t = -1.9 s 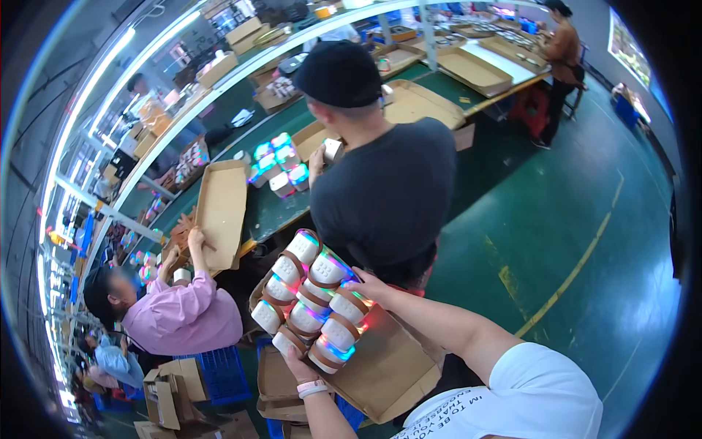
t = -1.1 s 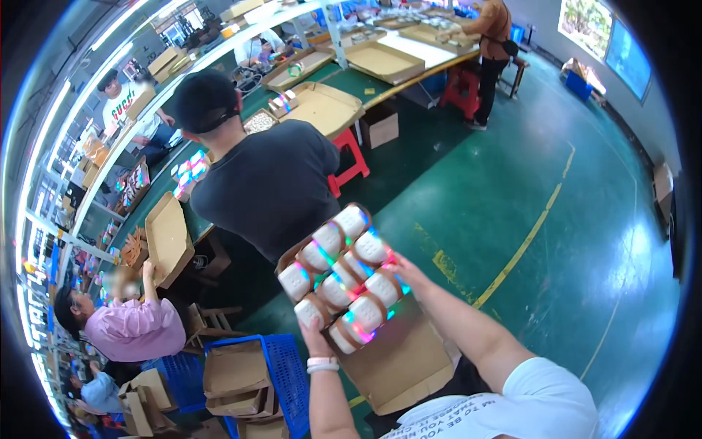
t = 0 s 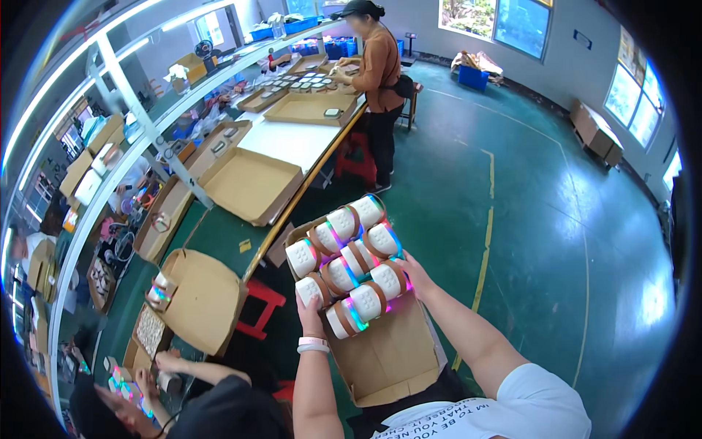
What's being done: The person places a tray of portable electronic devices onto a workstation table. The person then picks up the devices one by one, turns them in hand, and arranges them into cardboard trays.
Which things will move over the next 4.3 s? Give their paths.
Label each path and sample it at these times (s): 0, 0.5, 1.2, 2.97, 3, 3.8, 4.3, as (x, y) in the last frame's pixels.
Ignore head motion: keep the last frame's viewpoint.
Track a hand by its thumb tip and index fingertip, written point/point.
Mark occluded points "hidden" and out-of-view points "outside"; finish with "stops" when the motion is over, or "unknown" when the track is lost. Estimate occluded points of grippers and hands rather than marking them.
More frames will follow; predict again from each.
cardboard tray of light-up speakers: (370, 311) (358, 202) (314, 143) (251, 202) (252, 202) (249, 205) (250, 209)
beige speaker with brown strap: (389, 280) (374, 188) (328, 138) (258, 192) (259, 192) (257, 201) (259, 203)
beige speaker with brown strap: (367, 301) (356, 193) (312, 138) (245, 196) (244, 196) (242, 201) (242, 204)
beige speaker with brown strap: (344, 318) (337, 201) (298, 144) (235, 203) (236, 203) (232, 207) (232, 211)
beige speaker with brown strap: (313, 291) (313, 187) (277, 142) (217, 201) stops
beige speaker with brown strap: (340, 274) (333, 178) (293, 134) (226, 191) stops
left hand: (315, 296)/(303, 283) (314, 202)/(304, 198) (282, 162)/(274, 164) (299, 197)/(285, 199) (299, 199)/(286, 200) (299, 216)/(291, 219) (303, 219)/(300, 224)
right hand: (396, 260)/(395, 251) (376, 169)/(373, 168) (325, 120)/(327, 118) (347, 153)/(344, 153) (349, 153)/(347, 154) (315, 147)/(308, 146) (322, 146)/(312, 146)

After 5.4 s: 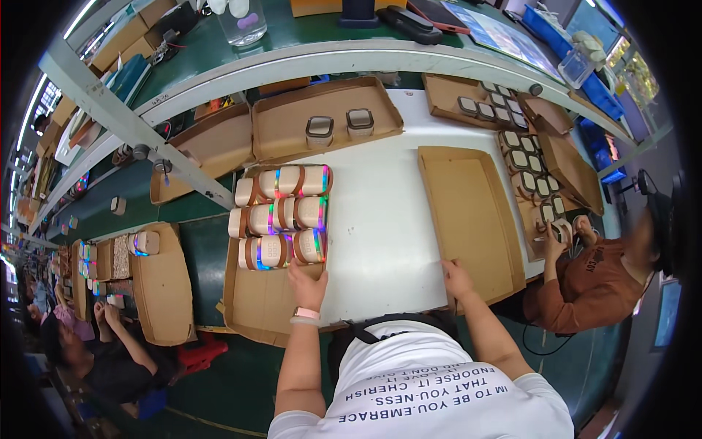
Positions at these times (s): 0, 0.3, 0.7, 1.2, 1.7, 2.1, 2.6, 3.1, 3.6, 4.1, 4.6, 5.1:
beige speaker with brown strap: (308, 247) (306, 246) (352, 255) (382, 263) (397, 259) (628, 237) (638, 297) (601, 226) (460, 248) (446, 172) (449, 166) (449, 166)
beige speaker with brown strap: (273, 251) (273, 251) (273, 251) (273, 251) (273, 251) (273, 251) (280, 249) (303, 286) (293, 308) (334, 305) (365, 258) (327, 281)
left hand: (322, 272)/(292, 259) (321, 252)/(290, 245) (338, 266)/(328, 246) (356, 271)/(377, 255) (410, 294)/(394, 256) (314, 292)/(284, 274) (298, 253)/(277, 232) (314, 299)/(301, 271) (298, 313)/(270, 304) (319, 319)/(307, 304) (325, 265)/(349, 249) (299, 290)/(312, 281)
right hand: (448, 276)/(441, 263) (450, 283)/(447, 266) (450, 281)/(448, 261) (381, 281)/(373, 252) (402, 256)/(395, 228) (617, 238)/(645, 246) (638, 314)/(651, 314) (599, 240)/(626, 233) (460, 266)/(447, 239) (441, 184)/(436, 160) (418, 259)/(405, 237) (440, 265)/(428, 249)

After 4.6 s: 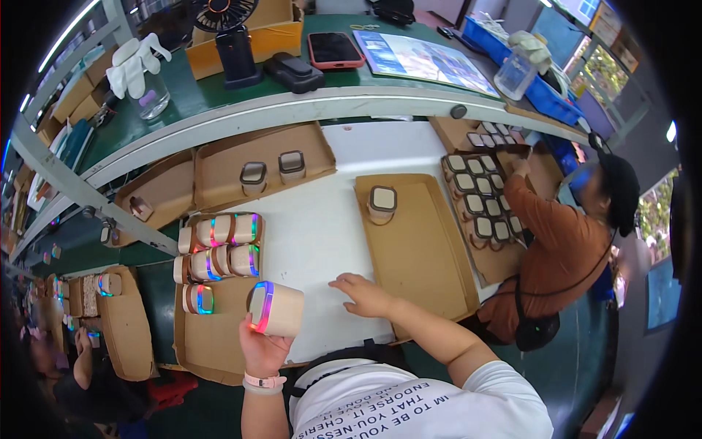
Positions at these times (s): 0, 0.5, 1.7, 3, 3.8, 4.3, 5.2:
beige speaker with brown strap: (382, 204) (382, 204) (326, 162) (319, 160) stops
beige speaker with brown strap: (275, 309) (252, 328) (239, 341) (300, 291) (287, 314) (390, 301) (592, 273)
beige speaker with brown strap: (199, 299) (199, 299) (199, 299) (199, 299) (199, 299) (203, 293) (228, 335)
left hand: (247, 314)/(269, 299) (232, 336)/(243, 327) (227, 358)/(237, 345) (288, 298)/(308, 281) (315, 346)/(291, 307) (220, 298)/(193, 281) (238, 343)/(213, 323)
right hand: (348, 302)/(332, 281) (378, 304)/(364, 289) (328, 165)/(341, 150) (303, 308)/(289, 288) (315, 308)/(313, 277) (402, 314)/(410, 286) (580, 293)/(609, 293)

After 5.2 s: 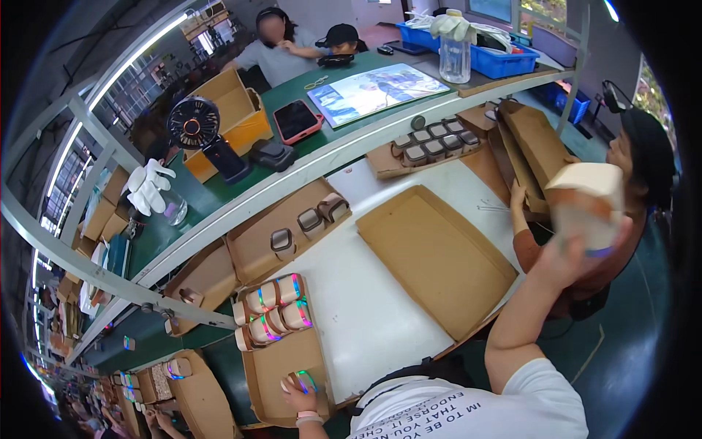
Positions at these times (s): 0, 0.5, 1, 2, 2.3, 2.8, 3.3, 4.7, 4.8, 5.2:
beige speaker with brown strap: (586, 206) (432, 279) (395, 236) stops
beige speaker with brown strap: (298, 384) (293, 396) (319, 388) (342, 353) (342, 358) (336, 340) (485, 286) (427, 231) (423, 221) (412, 222)
left hand: (310, 389)/(282, 377) (294, 404)/(276, 400) (304, 402)/(312, 380) (368, 360)/(321, 331) (378, 373)/(325, 338) (355, 362)/(338, 340) (271, 352)/(245, 347) (338, 403)/(335, 397) (340, 400)/(336, 394) (293, 365)/(271, 360)
right hand: (582, 232)/(620, 214) (439, 288)/(421, 272) (393, 255)/(381, 236) (358, 340)/(348, 321) (360, 348)/(343, 335) (360, 336)/(352, 306) (505, 297)/(525, 267) (432, 239)/(423, 219) (425, 224)/(421, 206) (317, 318)/(303, 312)

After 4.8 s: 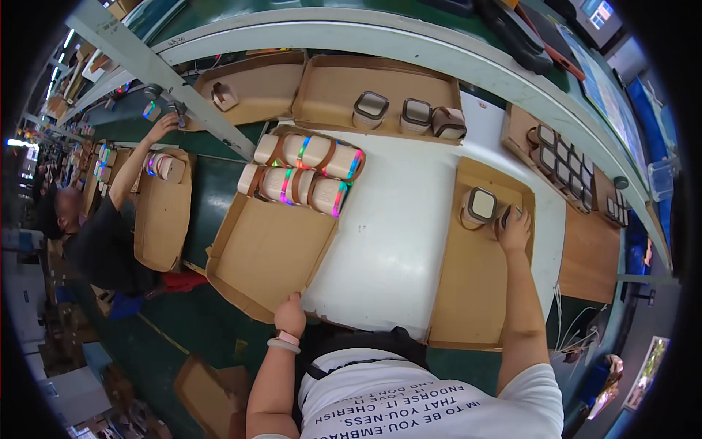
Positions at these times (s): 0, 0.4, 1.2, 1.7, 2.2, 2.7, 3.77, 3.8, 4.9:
beige speaker with brown strap: (249, 180) (249, 180) (249, 180) (249, 180) (249, 180) (249, 180) (247, 189) (248, 188) (267, 287)
left hand: (296, 306)/(297, 297) (279, 241)/(260, 221) (263, 197)/(265, 187) (268, 192)/(270, 186) (271, 195)/(268, 186) (266, 194)/(265, 188) (280, 202)/(264, 179) (281, 202)/(262, 178) (282, 257)/(302, 238)
right hand: (502, 222)/(515, 205) (345, 218)/(335, 199) (327, 198)/(326, 192) (329, 204)/(331, 197) (329, 199)/(328, 196) (328, 201)/(328, 198) (337, 233)/(331, 214) (339, 241)/(334, 221) (290, 293)/(272, 271)

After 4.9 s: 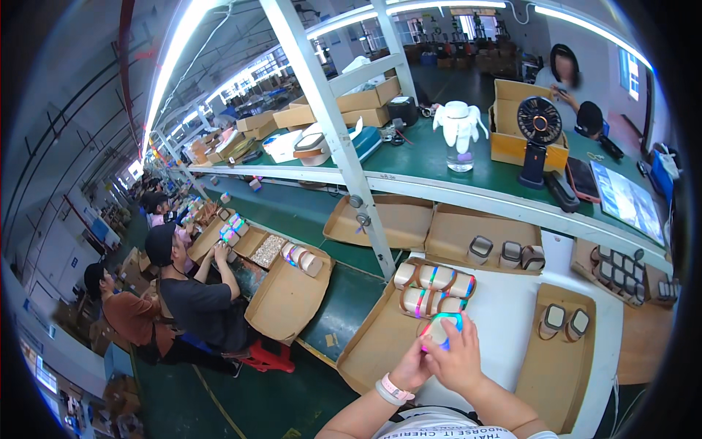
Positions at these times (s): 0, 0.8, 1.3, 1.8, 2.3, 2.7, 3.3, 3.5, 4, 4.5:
beige speaker with brown strap: (441, 333) (476, 349) (504, 365) hidden hidden hidden (562, 391) (580, 355) (585, 317) (592, 313)
beige speaker with brown strap: (414, 301) (414, 301) (414, 301) (414, 301) (414, 299) (400, 306) (483, 381) (488, 392) (495, 383) (533, 372)
left hand: (426, 336)/(441, 327) (459, 354)/(457, 339) (485, 406)/(493, 367) (424, 325)/(414, 296) (420, 313)/(424, 295) (398, 312)/(385, 294) (458, 373)/(466, 370) (461, 388)/(477, 381) (466, 388)/(483, 377) (529, 404)/(532, 378)
right hand: (431, 357)/(427, 338) (485, 350)/(480, 328) (496, 381)/(506, 350) unknown

